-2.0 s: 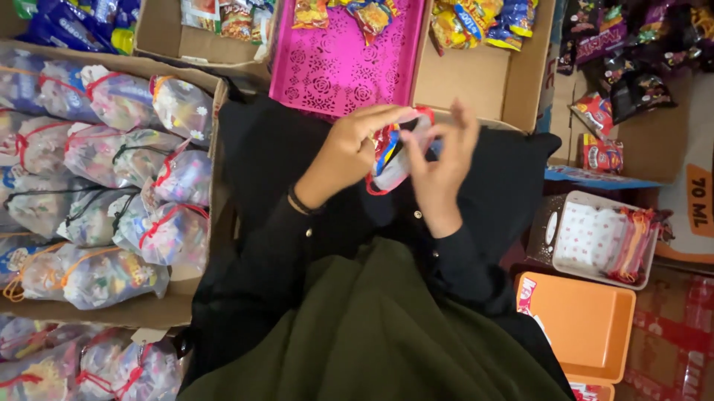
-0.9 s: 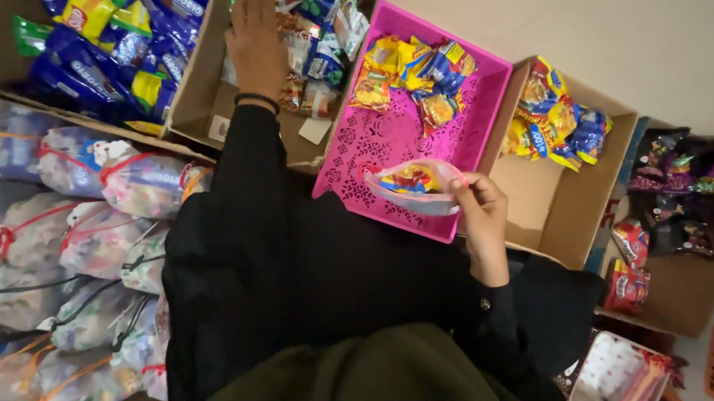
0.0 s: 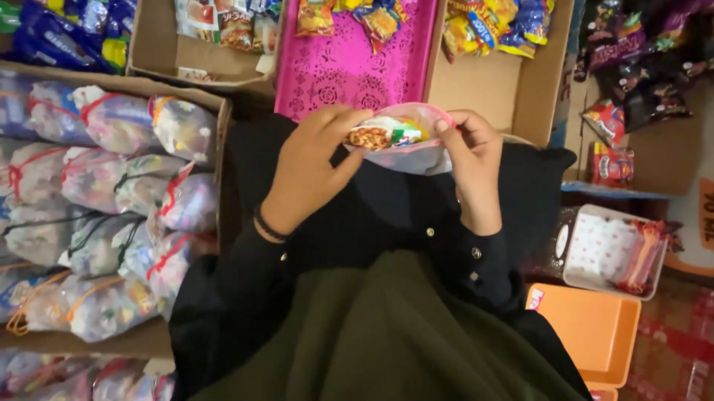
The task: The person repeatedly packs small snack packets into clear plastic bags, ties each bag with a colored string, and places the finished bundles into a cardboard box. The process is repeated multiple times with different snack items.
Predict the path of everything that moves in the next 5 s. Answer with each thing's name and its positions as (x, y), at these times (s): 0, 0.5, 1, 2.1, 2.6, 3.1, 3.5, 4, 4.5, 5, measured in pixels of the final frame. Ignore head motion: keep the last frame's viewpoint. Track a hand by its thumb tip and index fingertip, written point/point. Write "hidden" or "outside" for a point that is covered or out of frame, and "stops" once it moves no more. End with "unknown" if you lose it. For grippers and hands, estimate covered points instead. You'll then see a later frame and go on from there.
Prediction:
clear drawstring bag with red string: (407, 141) (413, 177) (412, 171) (397, 179) (348, 113) (312, 76) (326, 96) (384, 166) (409, 253) (442, 297)
white and green snack packet with orange picture: (382, 136) (394, 183) (402, 173) hidden (346, 111) (311, 83) (326, 103) (375, 170) (398, 256) hidden
blue Goriorio cookie packet: hidden hidden hidden hidden hidden hidden hidden (299, 165) (371, 288) (431, 285)
left hand: (365, 148)/(369, 112) (382, 191)/(393, 170) (397, 179)/(398, 159) (387, 195)/(380, 191) (108, 46)/(102, 45) (56, 50)/(57, 49) (94, 36)/(90, 44) (267, 160)/(257, 172) (362, 285)/(357, 286) (445, 320)/(446, 291)
right hand: (435, 122)/(434, 126) (414, 167)/(411, 167) (433, 161)/(427, 167) (416, 147)/(414, 157) (386, 80)/(385, 90) (345, 53)/(342, 60) (366, 72)/(363, 79) (421, 143)/(418, 149) (442, 233)/(437, 241) (468, 269)/(458, 278)

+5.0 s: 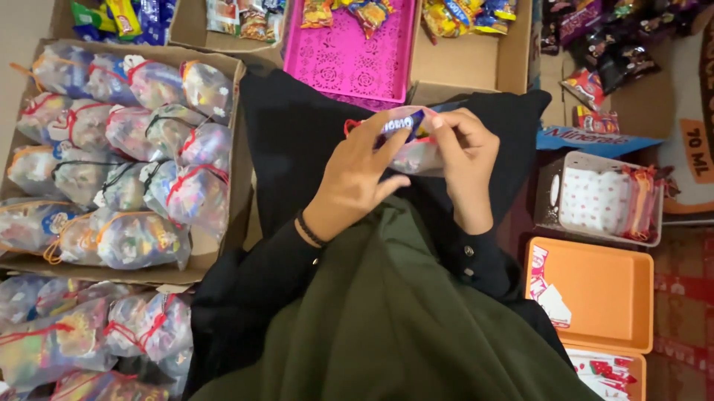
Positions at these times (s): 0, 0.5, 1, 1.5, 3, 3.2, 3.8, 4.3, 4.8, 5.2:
clear drawstring bag with red string: (413, 145) (452, 157) (471, 169) (481, 171) (542, 183) (543, 187) (541, 190) (531, 183) (497, 166) (472, 167)
blue Goriorio cookie packet: (399, 126) (460, 155) (475, 165) (480, 172) hidden hidden hidden hidden hidden hidden
red and white paper tag: hidden hidden hidden hidden (585, 269) (585, 269) (591, 268) (670, 285) outside outside
left hand: (417, 169)/(411, 125) (460, 181)/(469, 161) (462, 189)/(462, 179) (451, 194)/(456, 163) (564, 214)/(559, 218) (563, 220)/(559, 223) (561, 223)/(562, 228) (558, 213)/(561, 218) (541, 177)/(543, 181) (533, 175)/(539, 177)
right hand: (432, 118)/(426, 131) (486, 138)/(483, 147) (504, 160)/(510, 156) (520, 156)/(522, 157) (608, 262)/(612, 262) (563, 299)/(563, 310) (521, 269)/(523, 271) (573, 264)/(567, 265) (648, 254)/(652, 244) (614, 201)/(620, 195)

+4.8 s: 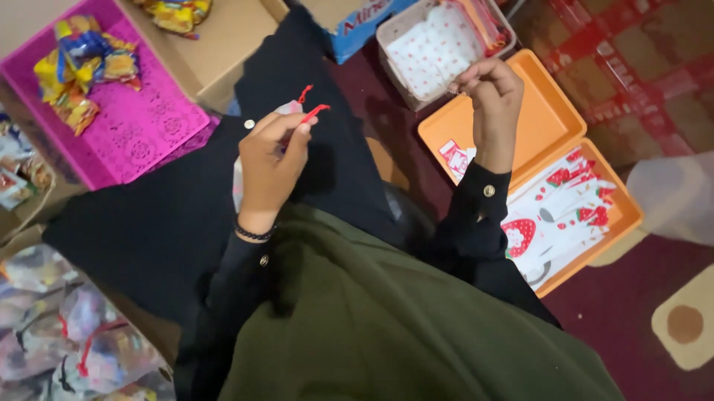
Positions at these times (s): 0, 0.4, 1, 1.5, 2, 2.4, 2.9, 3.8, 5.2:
clear drawstring bag with red string: (259, 150) (239, 172) (232, 184) (281, 159) (245, 144) (226, 112) (245, 148) (247, 187) (254, 146)
red and white paper tag: (455, 85) (281, 126) (174, 191) (216, 187) (213, 178) (176, 182) (165, 164) hidden (189, 171)
left hand: (303, 124)/(314, 122) (290, 133)/(300, 126) (299, 138)/(304, 130) (315, 100)/(289, 104) (186, 64)/(197, 59) (80, 74)/(82, 77) (104, 97)/(115, 94) (234, 113)/(245, 106) (156, 80)/(154, 66)
right hand: (471, 87)/(463, 79) (377, 88)/(375, 78) (311, 128)/(300, 97) (316, 132)/(312, 130) (361, 129)/(361, 128) (426, 78)/(416, 117) (372, 34)/(372, 44) (254, 88)/(242, 66) (328, 43)/(319, 58)

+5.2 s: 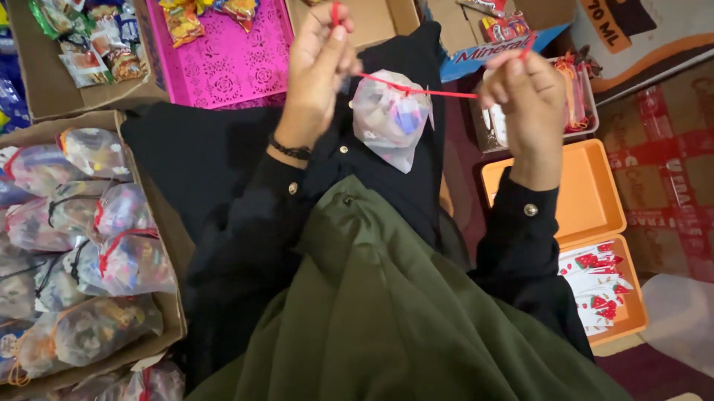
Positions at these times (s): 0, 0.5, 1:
clear drawstring bag with red string: (390, 118) (394, 130) (356, 126)
red and white paper tag: (430, 109) (375, 92) (341, 78)
left hand: (342, 28)/(346, 16) (395, 139)/(366, 96) (342, 104)/(334, 99)

